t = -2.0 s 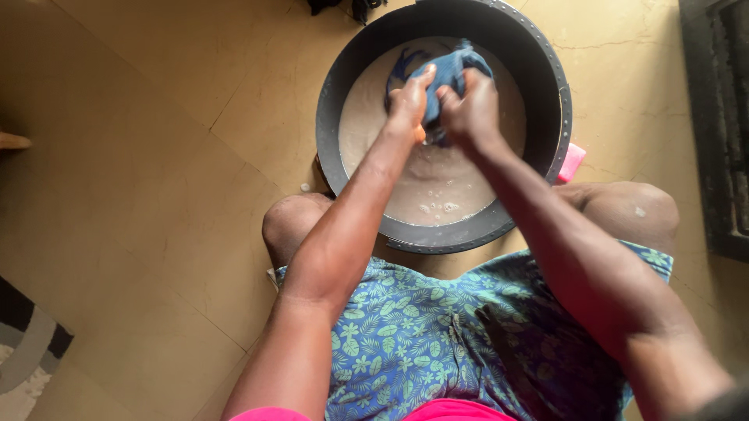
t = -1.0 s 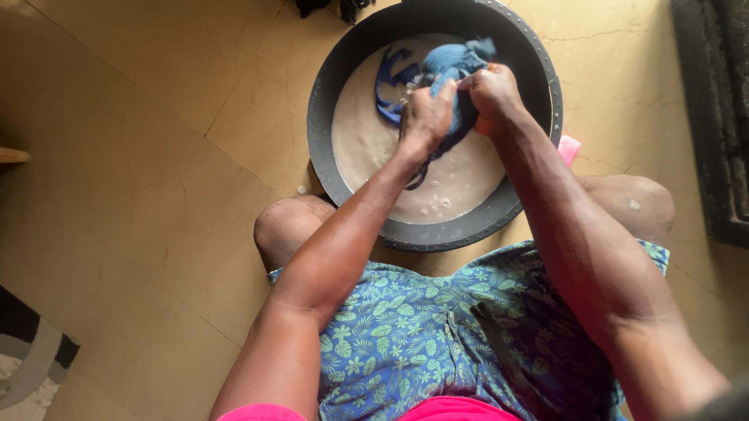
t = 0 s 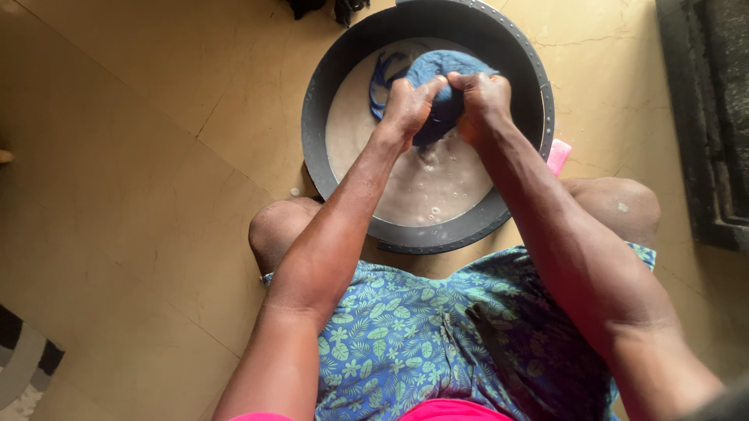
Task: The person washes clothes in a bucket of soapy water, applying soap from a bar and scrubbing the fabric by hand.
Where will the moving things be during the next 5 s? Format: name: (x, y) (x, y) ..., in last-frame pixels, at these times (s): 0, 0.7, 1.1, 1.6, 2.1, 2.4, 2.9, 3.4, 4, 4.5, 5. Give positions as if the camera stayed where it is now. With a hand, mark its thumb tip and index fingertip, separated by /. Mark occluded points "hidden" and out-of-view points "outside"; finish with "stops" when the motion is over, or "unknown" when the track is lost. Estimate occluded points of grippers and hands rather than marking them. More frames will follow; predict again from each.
light blue and navy garment: (445, 89) (422, 83) (441, 100) (425, 91) (406, 110) (406, 97) (429, 93) (411, 106) (429, 111) (409, 141) (426, 123)
left hand: (443, 80)/(445, 91) (414, 66)/(428, 79) (450, 73)/(444, 94) (417, 69)/(440, 67) (398, 76)/(401, 83) (396, 71)/(403, 80) (406, 67)/(419, 82) (406, 61)/(399, 78) (416, 68)/(424, 93) (351, 35)/(359, 46) (349, 46)/(362, 54)
right hand: (451, 73)/(450, 72) (420, 96)/(419, 119) (446, 76)/(441, 82) (425, 92)/(437, 96) (413, 114)/(415, 100) (402, 118)/(411, 122) (442, 59)/(437, 84) (411, 127)/(416, 117) (439, 71)/(446, 92) (433, 146)/(436, 126) (428, 205)/(426, 201)

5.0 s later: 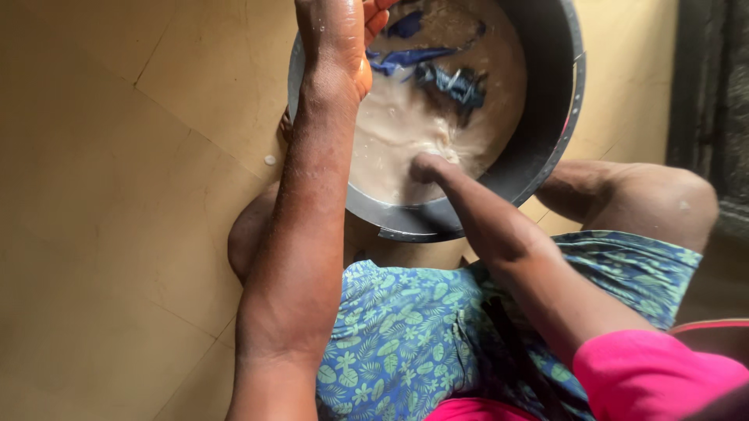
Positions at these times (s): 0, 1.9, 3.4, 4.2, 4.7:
light blue and navy garment: (452, 87) (443, 46) (422, 53) (451, 80) (440, 102)
pink soap bar: (581, 129) (581, 129) (490, 97) (513, 63) (459, 95)
left hand: outside (418, 59)/(438, 42) (434, 35)/(443, 47) (471, 35)/(472, 72) (442, 50)/(447, 66)
right hand: (420, 166)/(417, 160) (688, 74)/(687, 81) (466, 84)/(505, 59) (487, 56)/(508, 53) (457, 105)/(481, 62)

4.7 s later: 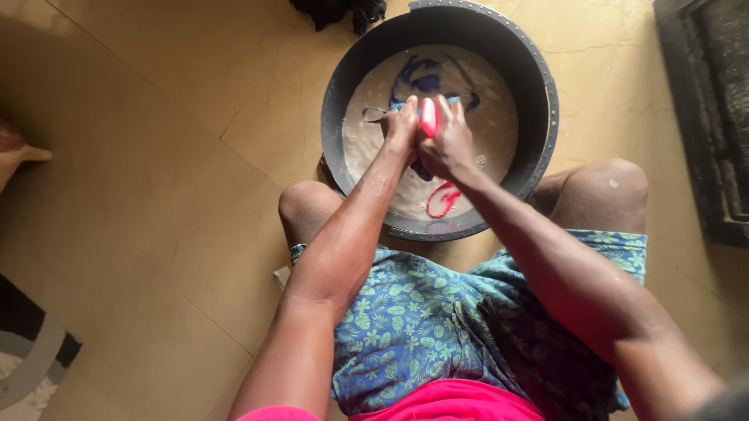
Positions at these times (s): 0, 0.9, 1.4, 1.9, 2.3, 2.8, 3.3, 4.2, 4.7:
light blue and navy garment: (419, 126) (430, 101) (416, 110) (425, 137) (427, 137) (433, 149) (423, 117) (419, 92) (408, 152)
pink soap bar: (428, 117) (453, 91) (445, 103) (448, 91) (449, 93) (469, 71) (447, 74) (437, 101) (422, 107)
left hand: (417, 91)/(425, 103) (426, 94)/(423, 97) (416, 88)/(423, 95) (417, 84)/(437, 100) (422, 88)/(437, 107) (459, 93)/(462, 118) (405, 70)/(420, 99) (418, 78)/(445, 94) (414, 76)/(427, 87)
right hand: (428, 124)/(441, 92) (432, 86)/(461, 77) (422, 98)/(449, 93) (425, 77)/(438, 101) (430, 89)/(445, 98) (453, 77)/(447, 87) (420, 89)/(429, 82) (421, 87)/(445, 88) (416, 111)/(426, 105)

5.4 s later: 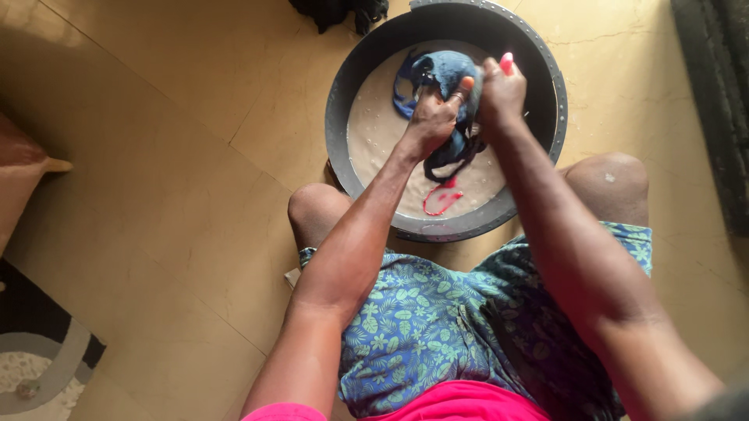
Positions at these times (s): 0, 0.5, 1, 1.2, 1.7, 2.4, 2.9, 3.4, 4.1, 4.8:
light blue and navy garment: (451, 105) (424, 112) (440, 132) (429, 114) (459, 122) (426, 101) (409, 88) (374, 104) (348, 107) (436, 98)
pink soap bar: (506, 66) (454, 94) (459, 77) (450, 84) (507, 34) (542, 49) (444, 80) (664, 90) (550, 177) hidden
left hand: (464, 76)/(469, 82) (433, 97)/(432, 90) (420, 95)/(436, 95) (414, 76)/(442, 84) (458, 75)/(477, 93) (431, 78)/(440, 82) (393, 39)/(407, 44) (313, 67)/(336, 78) (289, 75)/(293, 80) (423, 59)/(443, 60)
right hand: (485, 60)/(486, 67) (432, 95)/(459, 86) (436, 71)/(432, 80) (421, 83)/(447, 64) (472, 49)/(487, 37) (525, 43)/(529, 36) (410, 88)/(417, 76) (673, 50)/(677, 49) (544, 184)/(575, 178) (456, 84)/(445, 105)

